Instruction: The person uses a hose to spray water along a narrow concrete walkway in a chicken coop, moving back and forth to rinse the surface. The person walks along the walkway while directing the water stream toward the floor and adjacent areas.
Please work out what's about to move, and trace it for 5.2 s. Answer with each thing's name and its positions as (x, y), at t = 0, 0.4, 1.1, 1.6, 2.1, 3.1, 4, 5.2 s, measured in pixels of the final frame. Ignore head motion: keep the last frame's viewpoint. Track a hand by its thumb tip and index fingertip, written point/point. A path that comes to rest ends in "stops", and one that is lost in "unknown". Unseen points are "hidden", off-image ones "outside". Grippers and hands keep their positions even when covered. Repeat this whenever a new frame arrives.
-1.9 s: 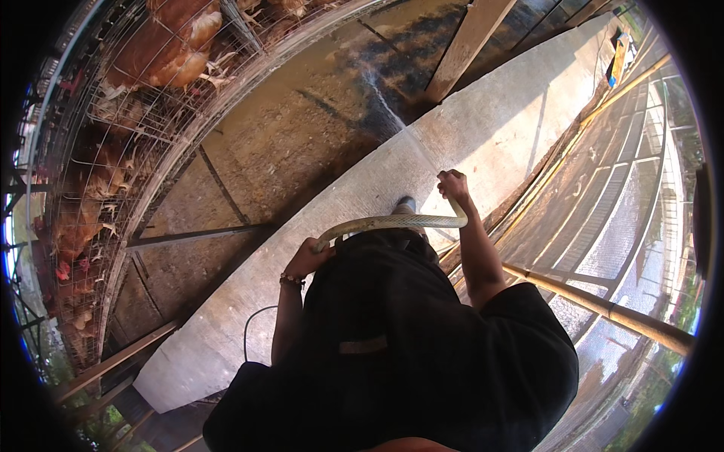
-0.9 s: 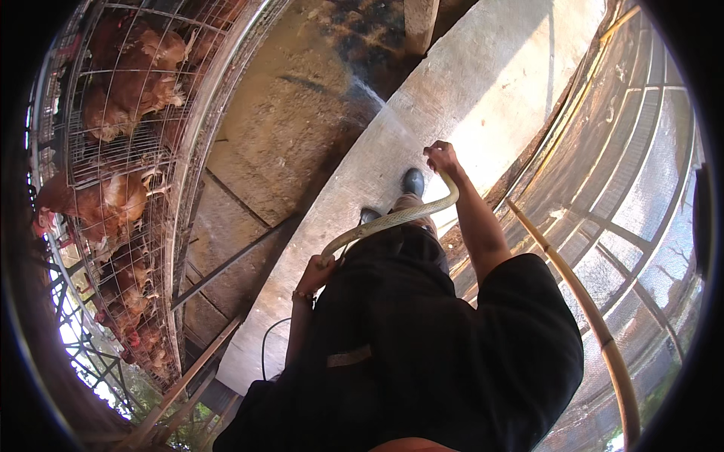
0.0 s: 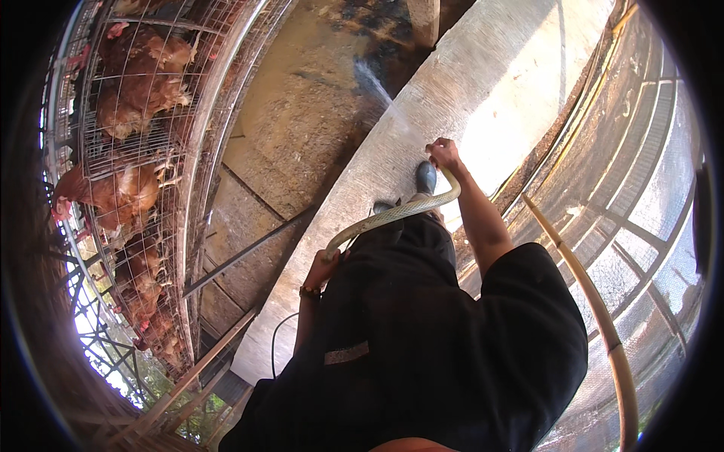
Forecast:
pale translucent water hose: (400, 211) (400, 213) (396, 209) (397, 213) (396, 217) (394, 217) (392, 220) (381, 223)
left hand: (341, 251)/(339, 263) (342, 253)/(343, 263) (336, 250)/(338, 258) (340, 251)/(340, 258) (341, 254)/(340, 262) (339, 254)/(339, 260) (338, 256)/(341, 261) (336, 267)/(335, 275)
right hand: (429, 148)/(433, 151) (426, 152)/(430, 155) (424, 143)/(428, 146) (431, 140)/(435, 142) (424, 150)/(428, 150) (418, 152)/(423, 152) (415, 157)/(419, 158) (401, 150)/(404, 149)

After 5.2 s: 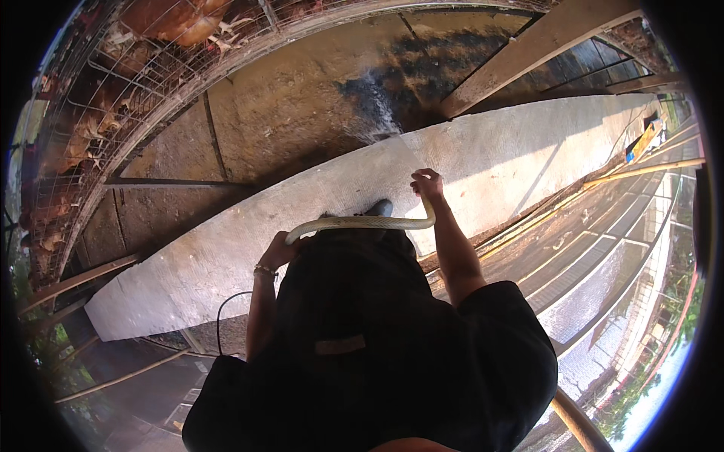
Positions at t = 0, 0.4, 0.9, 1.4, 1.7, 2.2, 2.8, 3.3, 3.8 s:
pale translucent water hose: (371, 223) (371, 211) (356, 222) (347, 229) stops
left hand: (307, 242)/(300, 250) (303, 253)/(296, 258) (302, 257)/(302, 263) (293, 262)/(293, 272) stops
right hand: (415, 174)/(416, 175) (427, 153)/(422, 157) (398, 154)/(396, 161) (387, 165)/(388, 170) (389, 166)/(389, 171) (384, 168)/(384, 172) stops

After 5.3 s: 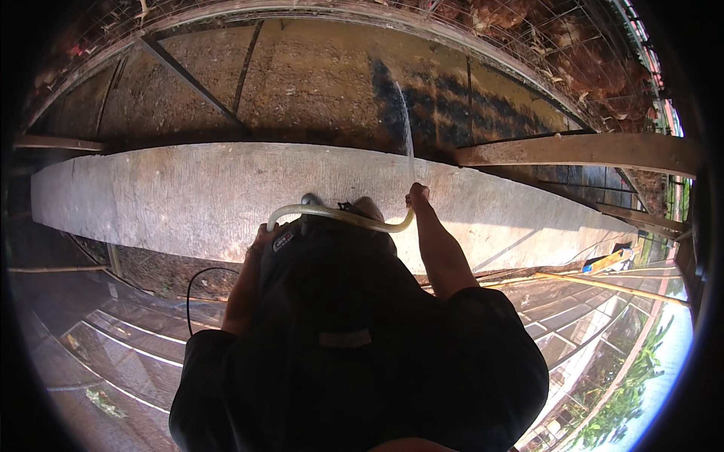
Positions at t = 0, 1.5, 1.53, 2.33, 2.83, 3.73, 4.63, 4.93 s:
pale translucent water hose: (353, 218) (398, 245) (399, 245) (407, 247) (408, 250) (406, 245) stops
left hand: (285, 225)/(279, 234) (332, 251)/(328, 256) (333, 251)/(328, 256) (341, 251)/(334, 256) (346, 251)/(339, 256) (336, 249)/(337, 243) (336, 246)/(333, 251) (344, 249)/(343, 252)
right hand: (415, 185)/(411, 191) (452, 203)/(450, 206) (453, 204)/(451, 207) (462, 216)/(459, 221) (462, 211)/(461, 217) (459, 209)/(458, 213) (454, 207)/(453, 211) (451, 204)/(450, 207)

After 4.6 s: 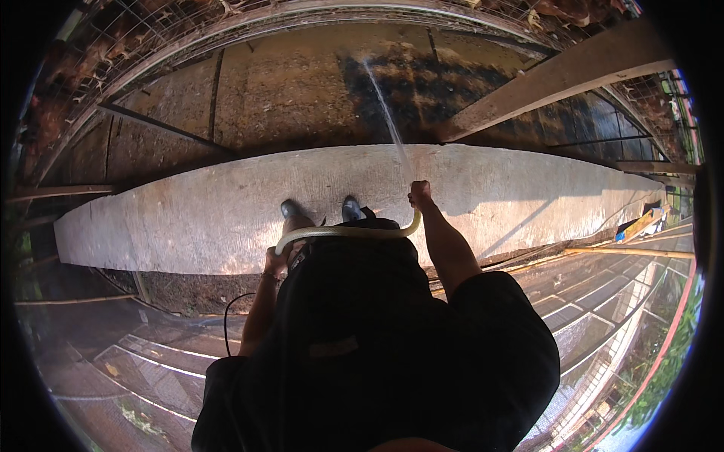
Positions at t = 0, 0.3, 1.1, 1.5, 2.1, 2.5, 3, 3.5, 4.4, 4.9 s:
left hand: (290, 245)/(291, 250) (291, 245)/(293, 249) (289, 246)/(292, 246) (291, 244)/(291, 248) (290, 245)/(292, 244) (292, 243)/(291, 249) (292, 240)/(292, 246) (289, 243)/(290, 241) (287, 247)/(285, 250) (282, 240)/(277, 248)

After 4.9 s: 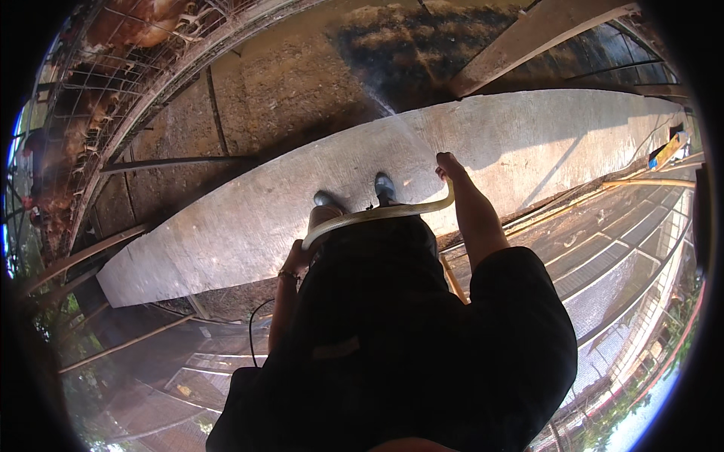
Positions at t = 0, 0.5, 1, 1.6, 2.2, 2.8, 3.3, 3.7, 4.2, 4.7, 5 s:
pale translucent water hose: (387, 211) (377, 209) (362, 196) (342, 193) (341, 166) (336, 155) (318, 159) (318, 164) (303, 182) (281, 206) (272, 214)
left hand: (320, 243)/(317, 251) (316, 249)/(314, 256) (317, 259)/(319, 266) (308, 263)/(311, 265) (314, 242)/(318, 246) (320, 227)/(326, 233) (316, 230)/(323, 237) (315, 235)/(322, 242) (304, 251)/(313, 257) (293, 273)/(299, 277) (286, 280)/(294, 281)
right hand: (438, 159)/(438, 163) (429, 149)/(428, 152) (384, 120)/(389, 126) (355, 108)/(359, 113) (327, 99)/(329, 100) (320, 94)/(324, 97) (289, 105)/(294, 108) (287, 108)/(293, 111) (269, 124)/(275, 128) (250, 148)/(258, 150) (242, 157)/(249, 159)

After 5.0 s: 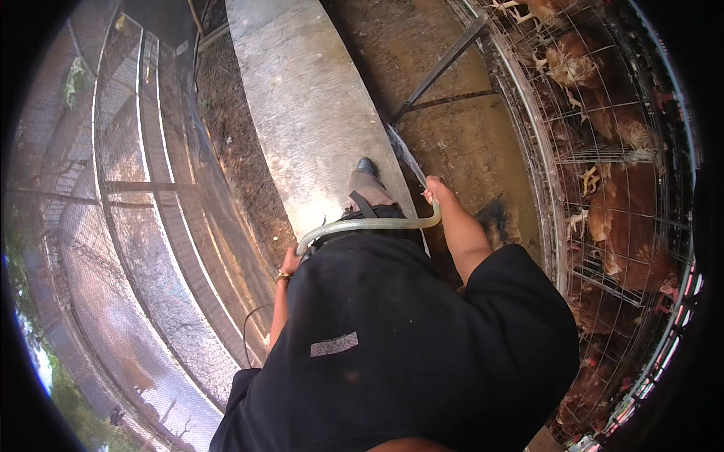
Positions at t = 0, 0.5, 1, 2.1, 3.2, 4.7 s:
pale translucent water hose: (377, 224) (363, 192) (353, 149) (328, 71) (291, 12) outside
left hand: (309, 248)/(306, 251) (294, 218)/(289, 219) (282, 172)/(278, 179) (263, 80)/(259, 94) (235, 44)/(233, 52) outside
right hand: (429, 179)/(426, 186) (417, 151)/(415, 159) (407, 113)/(406, 119) (384, 54)/(382, 56) outside outside

